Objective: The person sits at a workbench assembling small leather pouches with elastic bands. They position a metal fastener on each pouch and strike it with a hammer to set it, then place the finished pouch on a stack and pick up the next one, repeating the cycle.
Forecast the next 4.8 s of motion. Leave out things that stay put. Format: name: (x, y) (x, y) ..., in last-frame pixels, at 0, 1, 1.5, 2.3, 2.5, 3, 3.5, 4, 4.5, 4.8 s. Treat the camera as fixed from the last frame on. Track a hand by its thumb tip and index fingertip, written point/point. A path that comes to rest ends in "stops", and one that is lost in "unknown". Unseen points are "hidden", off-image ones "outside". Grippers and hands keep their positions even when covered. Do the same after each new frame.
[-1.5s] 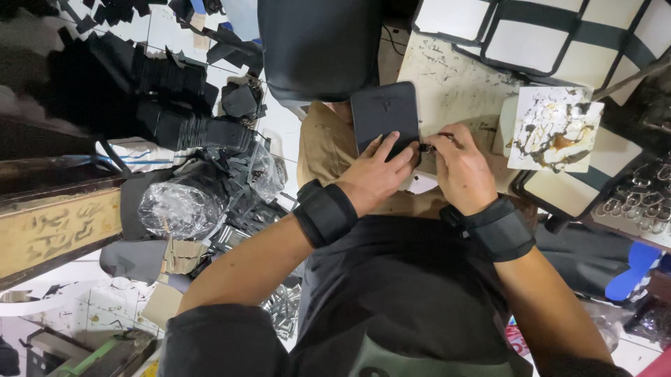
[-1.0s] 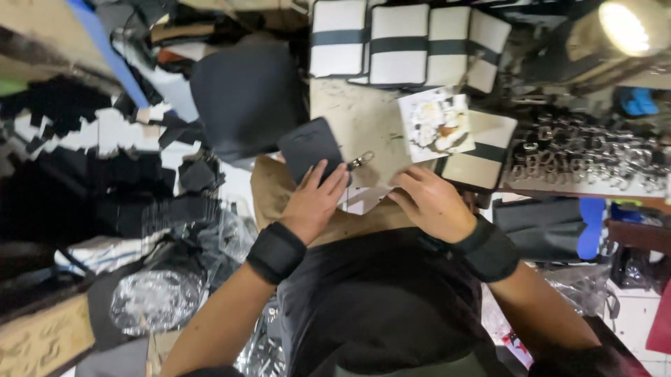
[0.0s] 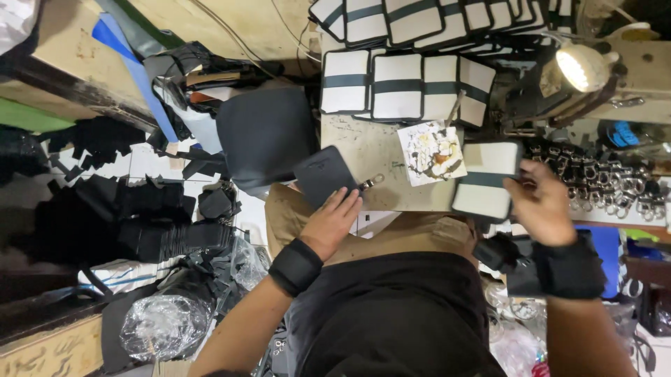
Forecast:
black leather pouch with metal clasp: (326, 180) (345, 210) (345, 210) (348, 191) (348, 189) (346, 187) (345, 186) (346, 185) (321, 200) (246, 157)
stack of white pouch panels with elastic bands: (486, 180) (366, 154) (378, 85) (368, 98) stops
hammer: hidden (485, 195) (490, 192) (503, 179) (492, 194) (396, 207) (372, 201) (375, 206) (390, 202) (384, 201)
left hand: (345, 216)/(361, 200) (352, 170)/(343, 144) (360, 93)/(349, 75) (350, 199)/(344, 168) (351, 204)/(345, 169) (350, 204)/(346, 169) (349, 206)/(345, 170) (349, 204)/(344, 169) (308, 184)/(303, 173) (227, 162)/(222, 162)
right hand: (508, 183)/(515, 164) (411, 175)/(409, 154) (473, 196)/(489, 180) (503, 199)/(518, 173) (485, 214)/(493, 199) (405, 229)/(403, 204) (387, 219)/(379, 194) (394, 227)/(385, 202) (403, 221)/(399, 198) (399, 224)/(394, 200)

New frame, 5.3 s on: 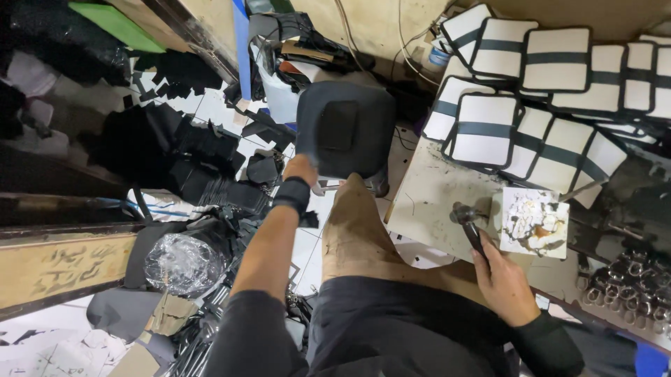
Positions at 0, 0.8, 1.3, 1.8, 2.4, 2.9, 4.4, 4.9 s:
black leather pouch with metal clasp: (337, 125) (337, 121) (330, 123) (305, 106) (329, 128) (343, 131) stops
hammer: (472, 231) (477, 229) (468, 221) (467, 220) (468, 214) (492, 211) (538, 260) (533, 261)
glue container with stained square cover: (535, 222) (535, 222) (535, 222) (535, 222) (535, 222) (535, 222) (567, 225) (602, 236)
left hand: (315, 168)/(307, 167) (339, 145)/(327, 135) (336, 145)/(316, 132) (316, 116)/(311, 112) (323, 141)/(311, 137) (391, 176)/(391, 155) (496, 268)/(522, 245) (486, 237)/(502, 210)
right hand: (474, 258)/(478, 231) (481, 259)/(484, 226) (473, 250)/(481, 221) (473, 250)/(478, 221) (478, 250)/(479, 221) (477, 237)/(481, 214) (525, 248)/(563, 235) (563, 260)/(613, 256)

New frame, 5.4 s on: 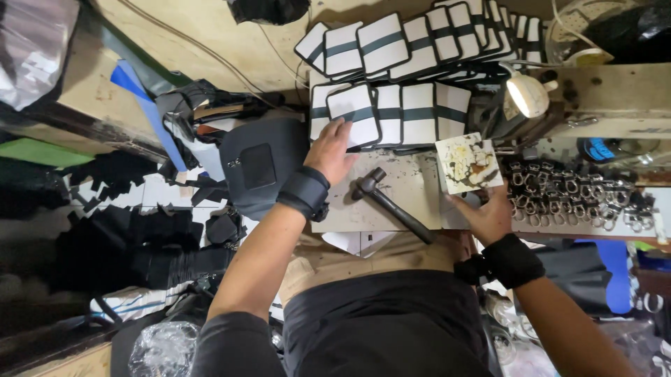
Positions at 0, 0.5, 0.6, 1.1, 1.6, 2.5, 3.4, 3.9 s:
black and white pouch with elastic band: hidden hidden hidden (360, 126) (349, 190) (349, 214) (349, 220) (347, 221)
metal clasp with leather tab: hidden hidden hidden hidden hidden hidden (407, 211) (380, 202)
left hand: (356, 157)/(348, 124) (355, 154)/(350, 119) (355, 154)/(351, 120) (358, 162)/(359, 127) (347, 229)/(352, 201) (349, 252)/(352, 230) (350, 218)/(353, 202) (351, 213)/(353, 205)
right hand: (443, 194)/(482, 176) (446, 193)/(478, 177) (444, 196)/(476, 177) (442, 190)/(464, 190) (429, 230)/(443, 216) (463, 215)/(467, 205) (404, 217)/(397, 205) (380, 198)/(383, 191)

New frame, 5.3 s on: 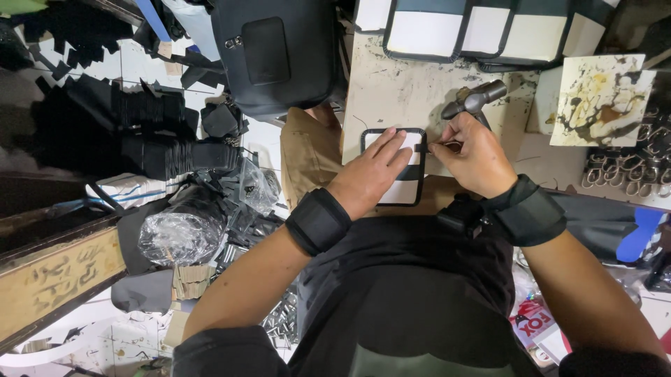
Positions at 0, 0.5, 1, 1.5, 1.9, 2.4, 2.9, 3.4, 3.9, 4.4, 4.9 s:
black and white pouch with elastic band: (393, 168) (393, 167) (393, 167) (394, 166) (393, 166) (393, 166) (407, 164) (380, 120) stops
metal clasp with leather tab: (438, 147) (440, 145) (440, 146) (441, 145) (441, 145) (440, 145) (455, 161) (429, 145) stops
left hand: (391, 164)/(410, 151) (385, 170)/(414, 152) (384, 175)/(415, 151) (393, 175)/(409, 149) (390, 176)/(413, 150) (390, 165)/(396, 126) (390, 173)/(389, 175) (390, 169)/(394, 154) (393, 166)/(400, 155) stops
right hand: (438, 145)/(448, 136) (434, 145)/(448, 136) (434, 149)/(441, 137) (435, 144)/(436, 134) (435, 145)/(436, 136) (434, 147)/(435, 135) (449, 165)/(448, 155) (424, 162)/(428, 128) (424, 156)/(425, 131) (423, 155)/(423, 134) (432, 151)/(431, 127)

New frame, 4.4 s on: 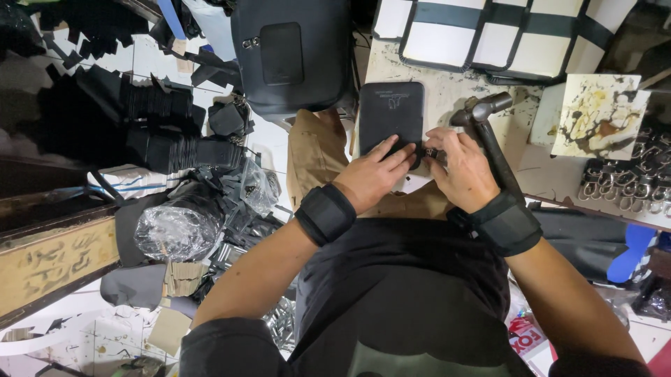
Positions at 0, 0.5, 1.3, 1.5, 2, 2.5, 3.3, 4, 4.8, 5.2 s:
black and white pouch with elastic band: (391, 125) (390, 125) (389, 125) (389, 127) (389, 128) (389, 129) (389, 132) (268, 85) (286, 61) (282, 67)
hammer: (491, 145) (491, 145) (429, 164) (422, 164) (425, 162) (422, 162) (471, 132) (489, 149) stops
metal clasp with leather tab: (433, 153) (434, 153) hidden hidden hidden hidden (429, 155) (304, 85) (309, 78) (309, 74)
left hand: (402, 171)/(411, 161) (400, 167)/(411, 159) (389, 159)/(393, 154) (389, 159)/(392, 153) (389, 159)/(392, 150) (396, 167)/(393, 156) (383, 135)/(389, 86) (252, 75)/(261, 67) (268, 42)/(283, 32) (287, 82)/(283, 52)
right hand: (428, 162)/(430, 141) (438, 158)/(439, 135) (437, 181)/(435, 157) (435, 178)/(431, 154) (433, 178)/(429, 155) (436, 178)/(430, 156) (476, 152)/(476, 125) (426, 156)/(428, 125) (402, 155)/(407, 120) (404, 151)/(409, 119)

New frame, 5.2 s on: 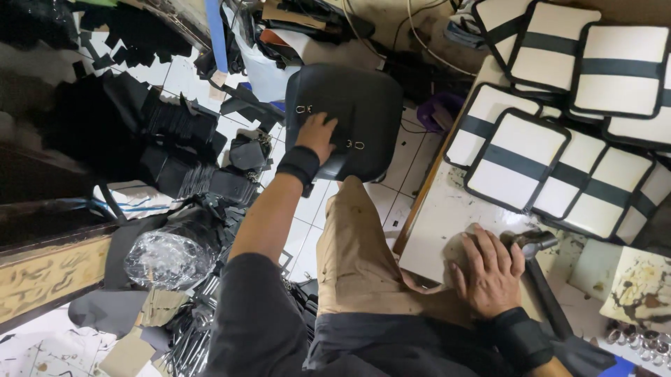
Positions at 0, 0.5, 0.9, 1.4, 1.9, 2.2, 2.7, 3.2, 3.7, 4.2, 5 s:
black and white pouch with elastic band: hidden hidden hidden hidden (509, 166) (500, 217) (447, 269) (447, 271) (448, 269) (446, 273) (445, 279)
metal clasp with leather tab: hidden hidden hidden hidden hidden hidden (642, 337) (652, 339) (610, 309) (630, 348) (524, 297)
left hand: (333, 147)/(335, 119) (342, 220)/(340, 205) (397, 298)/(387, 292) (485, 248)/(503, 216) (474, 209)/(505, 165) (471, 264)/(496, 226) (431, 304)/(454, 281) (430, 307)/(456, 283) (429, 309)/(454, 282) (428, 306)/(454, 286) (448, 283)/(467, 266)
right hand: (453, 265)/(464, 236) (452, 259)/(465, 233) (494, 305)/(508, 288) (568, 338)/(577, 316) (623, 361)/(646, 356) (615, 343)/(643, 339) (642, 334)/(650, 326) (647, 333)/(651, 327) (596, 302)/(609, 307) (620, 336)/(633, 338) (514, 297)/(519, 287)

